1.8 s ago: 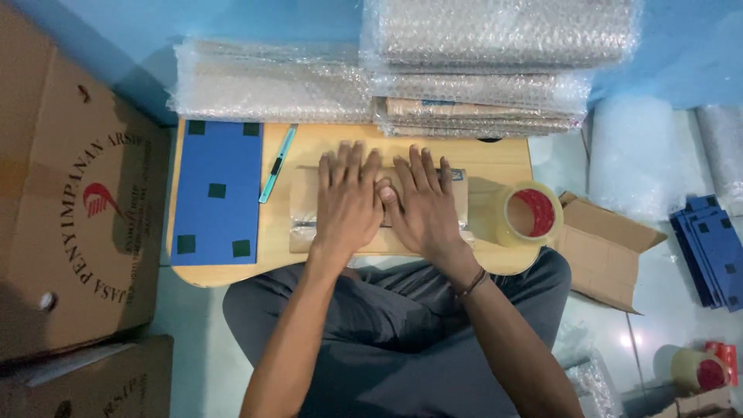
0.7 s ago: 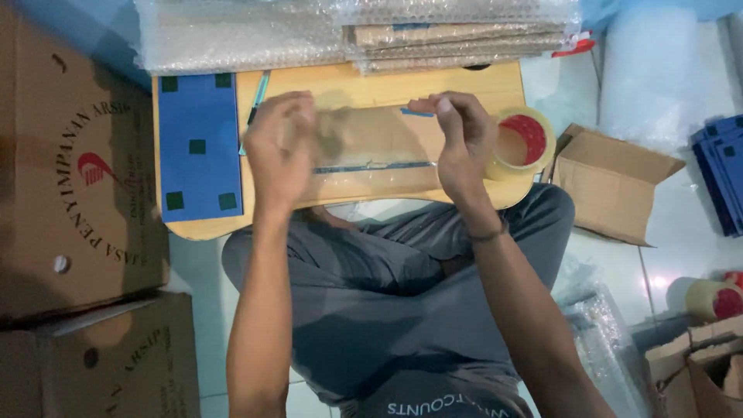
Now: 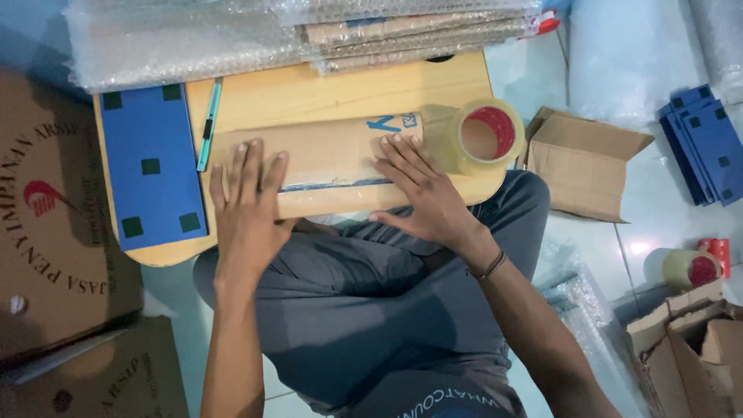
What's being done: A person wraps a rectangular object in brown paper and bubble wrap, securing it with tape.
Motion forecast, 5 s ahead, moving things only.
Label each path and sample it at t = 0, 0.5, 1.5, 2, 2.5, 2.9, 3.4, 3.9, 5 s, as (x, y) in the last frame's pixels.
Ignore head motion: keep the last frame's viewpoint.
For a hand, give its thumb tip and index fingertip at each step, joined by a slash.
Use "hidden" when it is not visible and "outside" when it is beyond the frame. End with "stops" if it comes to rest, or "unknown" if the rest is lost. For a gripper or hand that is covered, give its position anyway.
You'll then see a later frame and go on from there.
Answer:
brown cardboard-wrapped package: (325, 166) (344, 187) (347, 177) (349, 175) (343, 167) (333, 169) (340, 173) (338, 165) (352, 166)
bubble wrap sheet: hidden hidden hidden hidden hidden hidden (722, 179) (722, 179) (665, 167)
left hand: (297, 214)/(285, 153) (280, 242)/(262, 186) (326, 240)/(279, 189) (324, 223)/(334, 195) (323, 215)/(324, 189) (320, 216)/(311, 192) (328, 220)/(320, 198) (317, 225)/(315, 186) (591, 300)/(594, 271)
right hand: (366, 217)/(371, 160) (404, 223)/(397, 191) (425, 237)/(445, 219) (420, 213)/(431, 191) (424, 213)/(437, 196) (429, 227)/(445, 196) (433, 223)/(447, 200) (574, 201)/(609, 192) (688, 202)/(683, 192)

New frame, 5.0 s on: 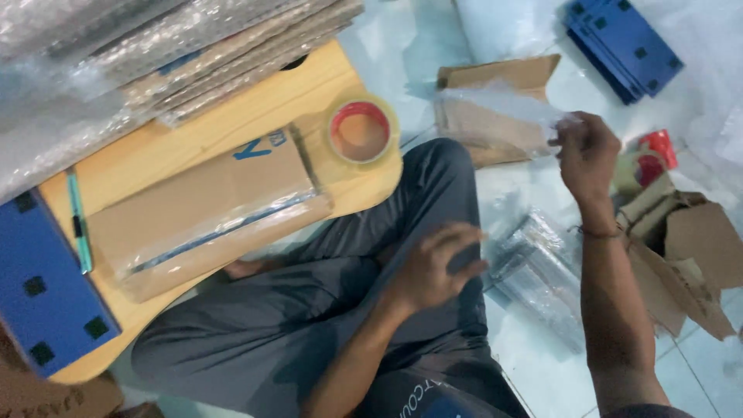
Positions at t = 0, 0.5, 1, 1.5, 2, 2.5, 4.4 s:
brown cardboard-wrapped package: (207, 214) (207, 214) (207, 214) (207, 214) (173, 230) (179, 216) (324, 157)
bubble wrap sheet: (502, 116) (566, 205) (487, 199) (97, 319) outside (4, 297) (43, 367)
left hand: (487, 267)/(485, 236) (512, 206)/(450, 136) (414, 261)/(416, 250) (112, 349)/(93, 317) outside outside outside
right hand: (574, 127)/(568, 117) (700, 210)/(684, 179) (632, 222)/(650, 183) (353, 196)/(355, 114) (235, 250)/(196, 189) (266, 247)/(182, 161) (397, 263)/(385, 158)

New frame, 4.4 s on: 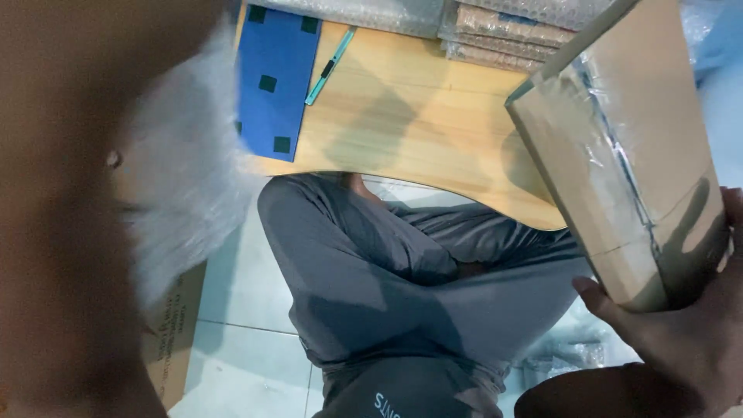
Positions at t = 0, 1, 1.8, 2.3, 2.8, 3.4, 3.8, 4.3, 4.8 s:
brown cardboard-wrapped package: (627, 157) (401, 138) (308, 134) (306, 131) (312, 128) (313, 121) stops
bubble wrap sheet: (192, 163) (276, 62) (283, 67) (289, 69) (293, 72) (294, 66) stops
left hand: (39, 70)/(38, 37) (204, 70)/(307, 60) (259, 165)/(245, 153) (253, 168)/(206, 155) (311, 201)/(316, 192) (285, 173)/(277, 174) (276, 164)/(267, 168) (267, 162)/(284, 155) (269, 164)/(272, 163)
right hand: (594, 283)/(715, 193) (476, 243)/(493, 121) (373, 179)/(370, 127) (375, 162)/(387, 152) (374, 168)/(383, 152) (369, 134)/(377, 125) (363, 133)/(374, 122) (365, 129)/(364, 106) (365, 121)/(357, 101)

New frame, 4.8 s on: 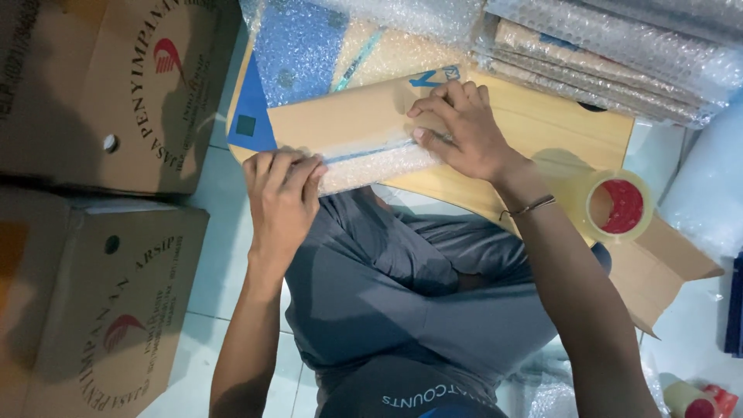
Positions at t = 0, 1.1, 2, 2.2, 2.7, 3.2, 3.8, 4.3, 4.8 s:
brown cardboard-wrapped package: (369, 125) (369, 116) (365, 113) (366, 115) (370, 120) (382, 123) (393, 155) (402, 181) (400, 185)
bubble wrap sheet: (354, 67) (357, 53) (356, 49) (357, 51) (364, 62) (373, 58) (389, 89) (407, 109) (411, 105)
left hand: (321, 161)/(322, 161) (405, 176)/(401, 133) (405, 195)/(402, 143) (399, 182)/(399, 140) (398, 187)/(406, 146) (373, 197)/(411, 148) (375, 194)/(391, 177) (383, 201)/(391, 191) (373, 227)/(381, 209)
right hand: (417, 134)/(413, 113) (412, 134)/(418, 103) (407, 133)/(416, 100) (415, 133)/(418, 103) (414, 140)/(421, 109) (416, 199)/(427, 128) (434, 198)/(428, 173) (437, 229)/(437, 196) (470, 95)/(486, 113)

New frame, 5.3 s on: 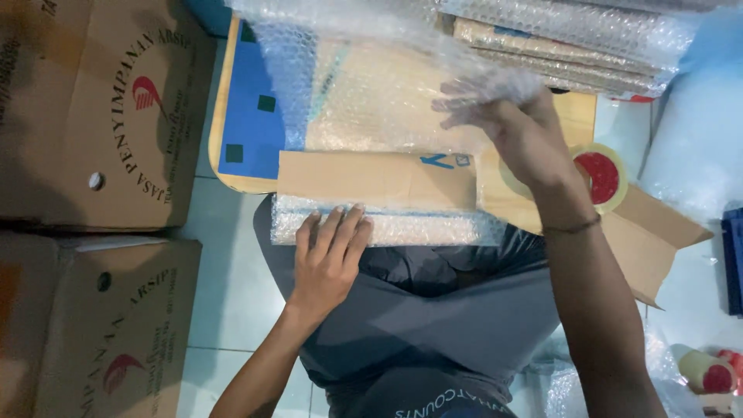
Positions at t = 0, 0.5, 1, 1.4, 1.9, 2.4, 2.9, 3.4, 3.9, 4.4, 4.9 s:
brown cardboard-wrapped package: (378, 195) (406, 167) (415, 164) (423, 168) (423, 165) (431, 154) (435, 156) (438, 162) (444, 209) (446, 154) (436, 142)
bubble wrap sheet: (377, 110) (402, 181) (412, 181) (420, 180) (422, 177) (430, 168) (434, 170) (436, 176) (443, 217) (448, 147) (437, 136)
left hand: (364, 227)/(371, 221) (381, 189)/(391, 191) (375, 205)/(385, 191) (355, 200)/(345, 201) (357, 210)/(391, 202) (361, 188)/(364, 196) (364, 189)/(376, 191) (366, 195)/(371, 197) (353, 209)/(367, 207) (357, 126)/(381, 115) (361, 101)/(374, 98)
right hand: (472, 104)/(457, 89) (500, 246)/(456, 219) (474, 240)/(462, 226) (482, 231)/(471, 227) (487, 227)/(475, 220) (495, 221)/(481, 211) (497, 236)/(477, 215) (493, 242)/(479, 229) (536, 254)/(526, 223) (534, 125)/(526, 112) (586, 136)/(590, 81)

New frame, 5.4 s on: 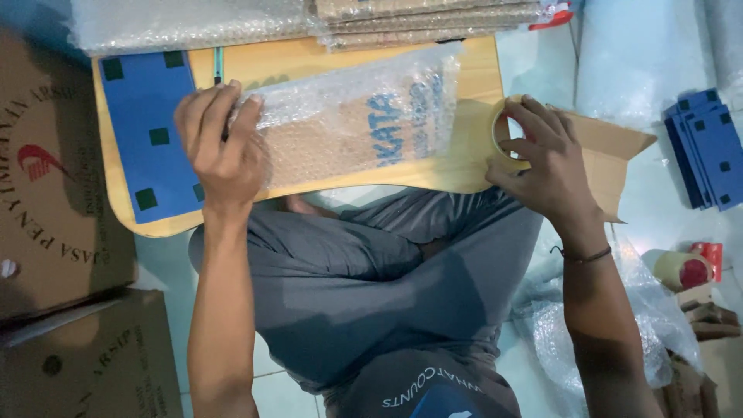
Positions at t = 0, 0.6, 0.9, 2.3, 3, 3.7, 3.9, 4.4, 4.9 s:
brown cardboard-wrapped package: (346, 125) (336, 119) (331, 118) (332, 128) (337, 135) (342, 142) (344, 149) (336, 176) (326, 205)
bubble wrap sheet: (346, 118) (336, 113) (332, 112) (333, 122) (338, 130) (343, 138) (345, 145) (337, 171) (327, 201)
clear tape roll with red core: (520, 134) (507, 107) (495, 80) (504, 65) stops
left hand: (255, 102)/(261, 99) (235, 106)/(253, 94) (229, 111)/(248, 97) (213, 140)/(233, 121) (210, 142)/(231, 129) (213, 160)/(224, 137) (215, 165)/(224, 141) (223, 141)/(227, 140) (260, 142)/(235, 138)
right hand: (492, 163)/(502, 151) (467, 123)/(484, 116) (464, 104)/(477, 75) (439, 137)/(440, 132) (448, 165)/(447, 127) (454, 162)/(450, 161) (457, 171)/(452, 173) (440, 212)/(432, 201) (420, 247)/(391, 228)

